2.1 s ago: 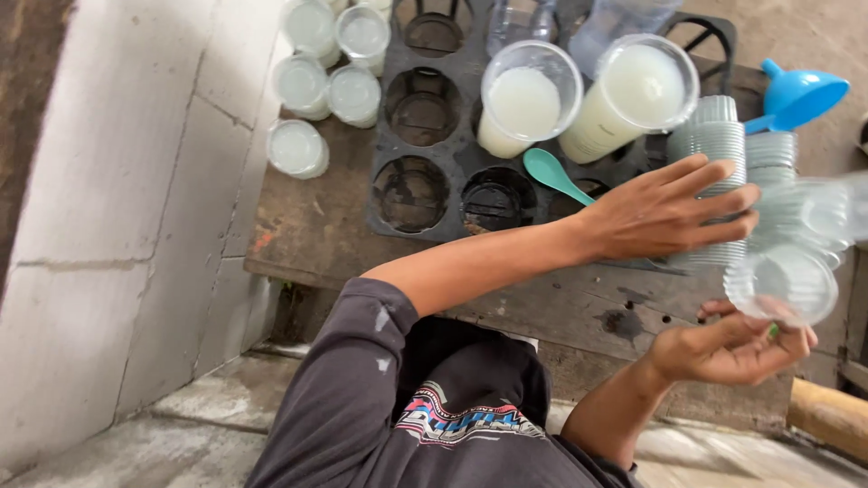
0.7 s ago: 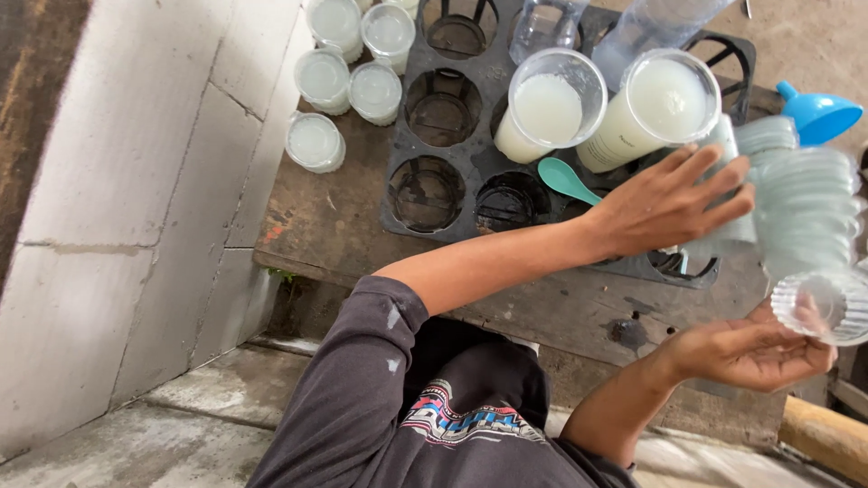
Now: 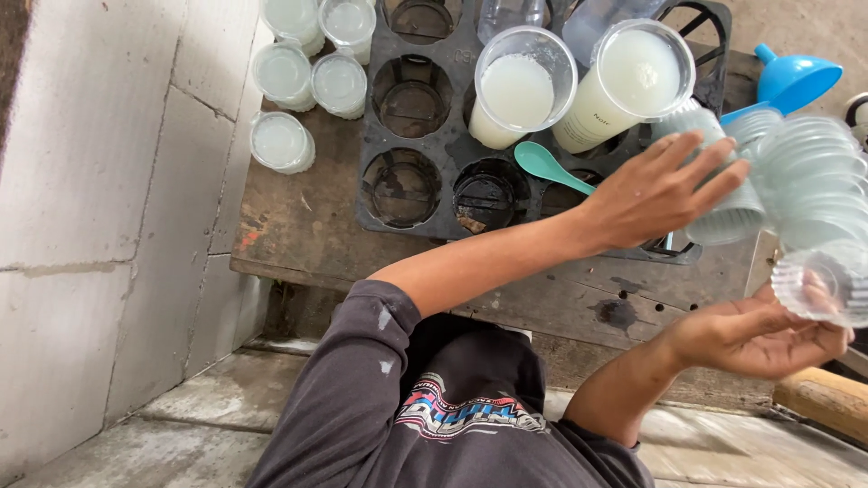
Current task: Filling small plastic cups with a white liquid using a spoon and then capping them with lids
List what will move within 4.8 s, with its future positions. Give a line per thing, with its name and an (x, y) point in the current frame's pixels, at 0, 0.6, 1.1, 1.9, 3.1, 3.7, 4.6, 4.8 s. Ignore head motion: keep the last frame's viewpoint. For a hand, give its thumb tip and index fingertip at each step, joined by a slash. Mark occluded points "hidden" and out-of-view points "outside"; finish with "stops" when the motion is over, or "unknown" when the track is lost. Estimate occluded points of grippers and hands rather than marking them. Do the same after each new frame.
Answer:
stack of clear plastic cups with hinged lids: (764, 183) (764, 166) (751, 174) (715, 172) stops
small clear plastic cup with hinged lid: (822, 285) (813, 250) (805, 269) (795, 284) (522, 225) (408, 77) (443, 121) (444, 121)
left hand: (706, 178)/(740, 162) (706, 172)/(748, 164) (691, 170)/(740, 152) (625, 250)/(612, 213) (494, 216)/(502, 182) (372, 73)/(375, 40) (413, 110)/(419, 94) (414, 111)/(420, 94)
right hand: (804, 312)/(824, 305) (805, 281)/(808, 270) (794, 302)/(795, 291) (803, 318)/(812, 312) (571, 243)/(557, 236) (581, 210)/(593, 190) (588, 208)/(588, 187) (593, 210)/(598, 192)

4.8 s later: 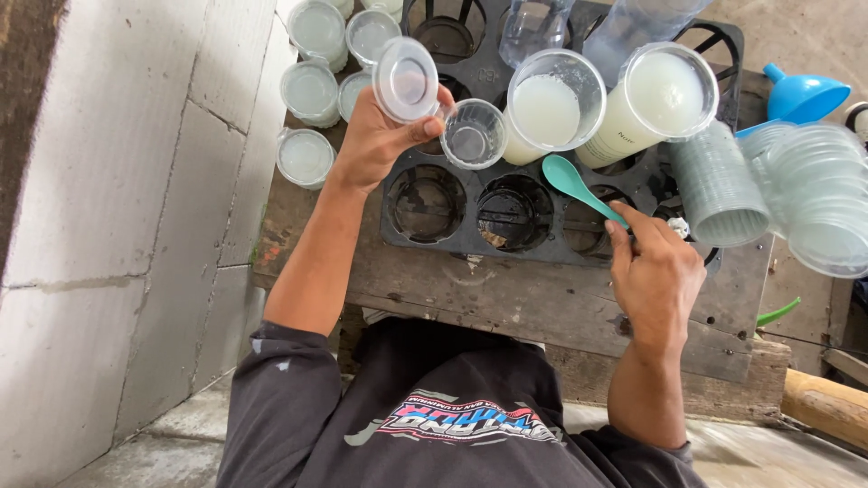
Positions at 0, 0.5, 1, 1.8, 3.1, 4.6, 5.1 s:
small clear plastic cup with hinged lid: (473, 134) (477, 140) (482, 137) (486, 144) (491, 153) stops
teal plastic spoon: (583, 191) (635, 194) (695, 59) (601, 89) (588, 121) (605, 91) (576, 121)
left hand: (446, 124)/(448, 108) (451, 136)/(446, 112) (453, 134)/(451, 117) (458, 143)/(453, 111) (460, 150)/(453, 118) (461, 146)/(461, 126) (462, 146)/(462, 127)
right hand: (612, 220)/(616, 203) (691, 215)/(695, 213) (785, 55)/(771, 46) (657, 70)/(648, 74) (646, 90)/(634, 100) (662, 65)/(649, 68) (628, 91)/(616, 97)

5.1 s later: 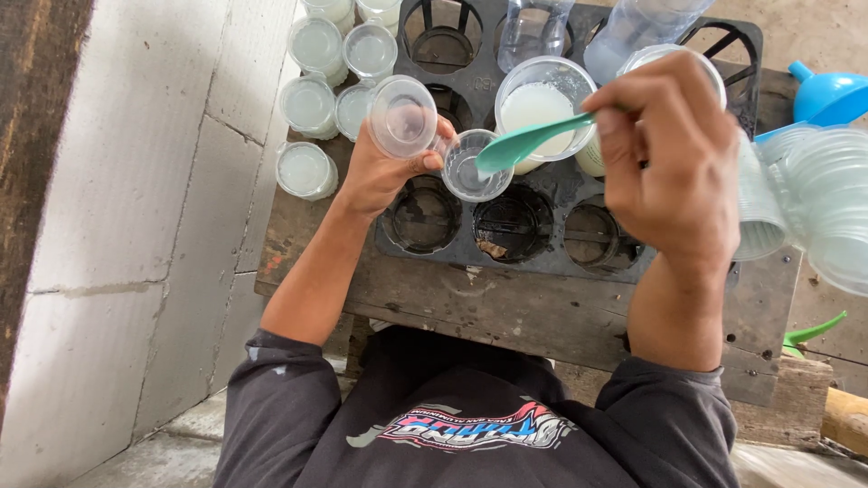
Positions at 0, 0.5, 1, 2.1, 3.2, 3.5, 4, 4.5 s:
teal plastic spoon: (540, 136) (587, 100) (564, 116) (539, 131) (568, 112) (589, 103) (534, 141) (594, 101)
right hand: (608, 100)/(597, 107) (663, 65)/(653, 73) (614, 84)/(613, 87) (606, 94)/(597, 102) (624, 83)/(618, 88) (666, 68)/(643, 79) (590, 110)/(578, 110) (669, 72)/(654, 77)

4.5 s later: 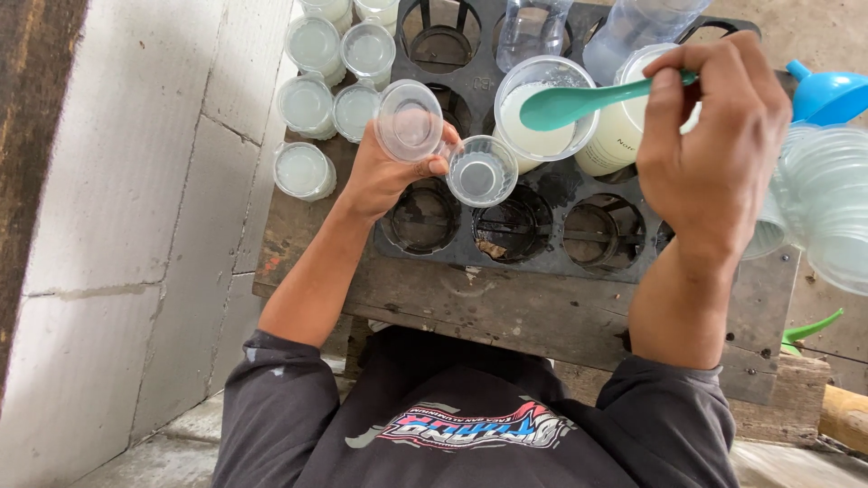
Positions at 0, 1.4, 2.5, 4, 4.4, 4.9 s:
teal plastic spoon: (594, 99) (528, 144) (566, 117) (594, 87) (564, 107) (588, 96)
right hand: (670, 69)/(655, 74) (579, 121)/(572, 115) (618, 84)/(613, 89) (665, 55)/(651, 63) (616, 76)/(614, 82) (666, 64)/(643, 73)

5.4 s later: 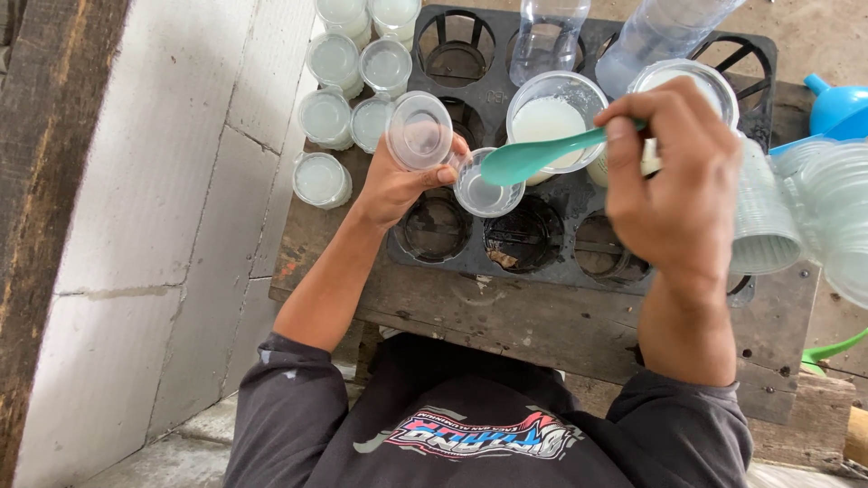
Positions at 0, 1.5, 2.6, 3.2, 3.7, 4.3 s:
teal plastic spoon: (553, 150) (592, 115) (598, 110) (595, 117) (564, 137) (615, 107)
right hand: (618, 116)/(607, 121) (656, 85)/(643, 90) (664, 80)/(656, 84) (662, 82)/(647, 91) (629, 99)/(616, 111) (693, 74)/(678, 84)

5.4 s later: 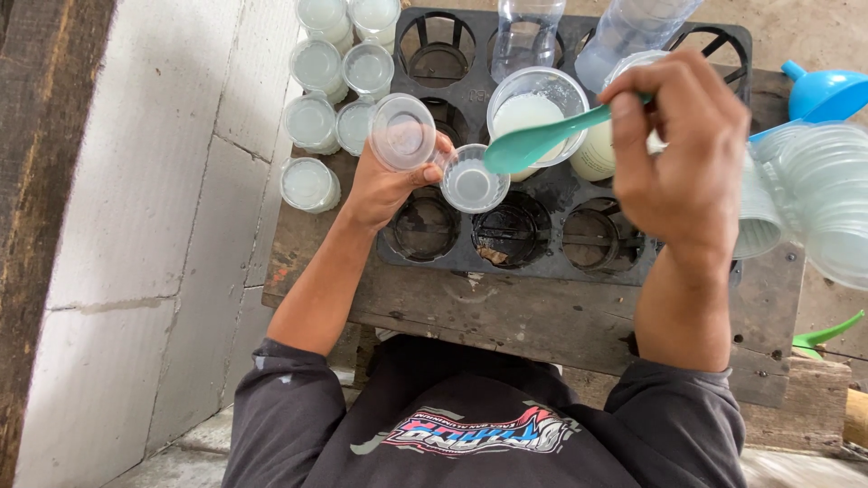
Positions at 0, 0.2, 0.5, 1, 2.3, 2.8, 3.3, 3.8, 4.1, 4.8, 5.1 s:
teal plastic spoon: (556, 133) (525, 152) (578, 103) (558, 116) (579, 109) (564, 112) (576, 105) (509, 148) (574, 112) (553, 117) (577, 104)
right hand: (625, 88)/(610, 104) (576, 123)/(566, 122) (648, 68)/(636, 74) (604, 84)/(605, 90) (651, 80)/(639, 88) (614, 81)/(610, 84) (645, 68)/(631, 79) (560, 135)/(556, 134) (649, 76)/(635, 82) (593, 85)/(593, 88) (641, 68)/(629, 78)

